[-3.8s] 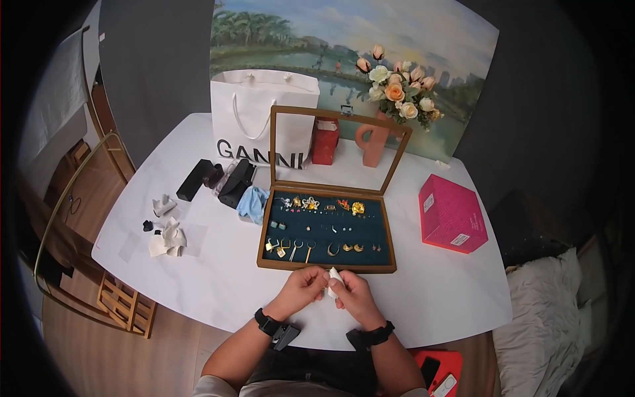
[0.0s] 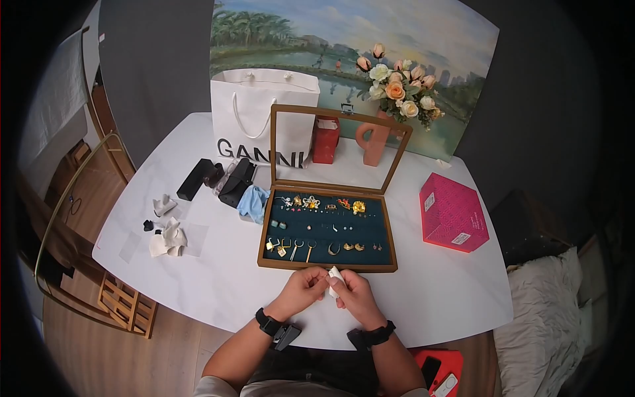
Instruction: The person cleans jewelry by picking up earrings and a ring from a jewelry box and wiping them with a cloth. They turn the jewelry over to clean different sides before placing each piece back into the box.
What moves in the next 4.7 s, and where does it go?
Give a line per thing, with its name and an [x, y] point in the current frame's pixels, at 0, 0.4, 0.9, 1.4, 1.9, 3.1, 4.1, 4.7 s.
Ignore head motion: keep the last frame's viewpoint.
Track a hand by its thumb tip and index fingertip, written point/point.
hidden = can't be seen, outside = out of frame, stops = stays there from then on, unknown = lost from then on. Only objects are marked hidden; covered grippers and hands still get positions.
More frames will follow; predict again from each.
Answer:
white polishing cloth: [334, 281] [334, 280] [334, 280] [335, 280] [336, 280] [332, 284] [359, 278] [338, 288]
left hand: [329, 281]/[331, 285] [329, 281]/[330, 285] [329, 281]/[330, 286] [329, 281]/[330, 285] [328, 280]/[332, 283] [328, 275]/[331, 269] [358, 268]/[351, 274] [226, 279]/[223, 286]

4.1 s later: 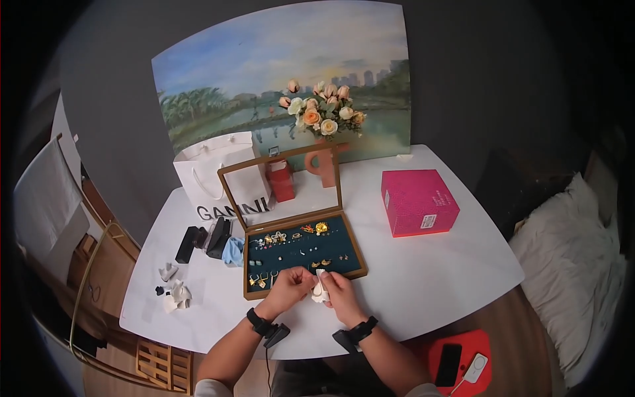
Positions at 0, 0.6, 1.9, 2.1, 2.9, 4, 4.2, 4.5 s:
white polishing cloth: [320, 288] [305, 301] [303, 281] [306, 286] [307, 278] [327, 267] stops
gold hoop earring: hidden [216, 315] [286, 284] [296, 280] [299, 278] [267, 263] [282, 258] [298, 267]
left hand: [315, 279]/[311, 286] [208, 308]/[208, 314] [297, 278]/[295, 286] [297, 280]/[298, 290] [298, 282]/[302, 289] [265, 265]/[262, 269] [280, 263]/[278, 261] [296, 272]/[294, 269]
right hand: [324, 274]/[318, 284] [306, 287]/[304, 298] [305, 268]/[301, 277] [307, 271]/[303, 282] [309, 272]/[307, 282] [332, 262]/[331, 273] stops

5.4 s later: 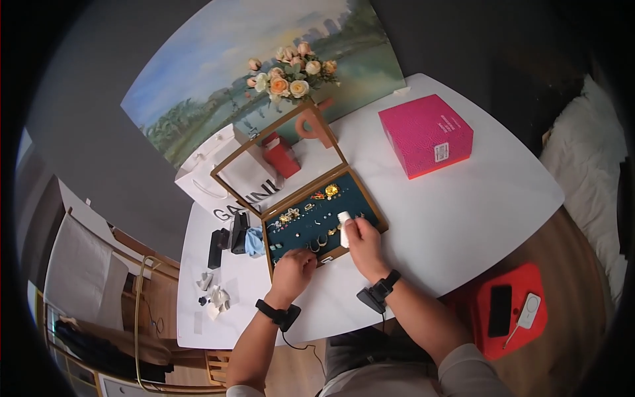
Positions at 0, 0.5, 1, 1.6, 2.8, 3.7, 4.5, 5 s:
white polishing cloth: [344, 228] [379, 207] [370, 211] [347, 234] [335, 237] [318, 244] [319, 244] [323, 242]
left hand: [312, 261]/[313, 259] [330, 239]/[327, 234] [332, 233]/[330, 232] [322, 243]/[325, 246] [304, 240]/[307, 243] [321, 246]/[321, 243] [324, 256]/[320, 242] [326, 253]/[319, 239]
right hand: [349, 220]/[351, 231] [386, 199]/[380, 209] [373, 202]/[370, 213] [344, 224]/[341, 235] [339, 224]/[341, 232] [322, 233]/[326, 235] [322, 234]/[323, 244] [331, 234]/[332, 244]

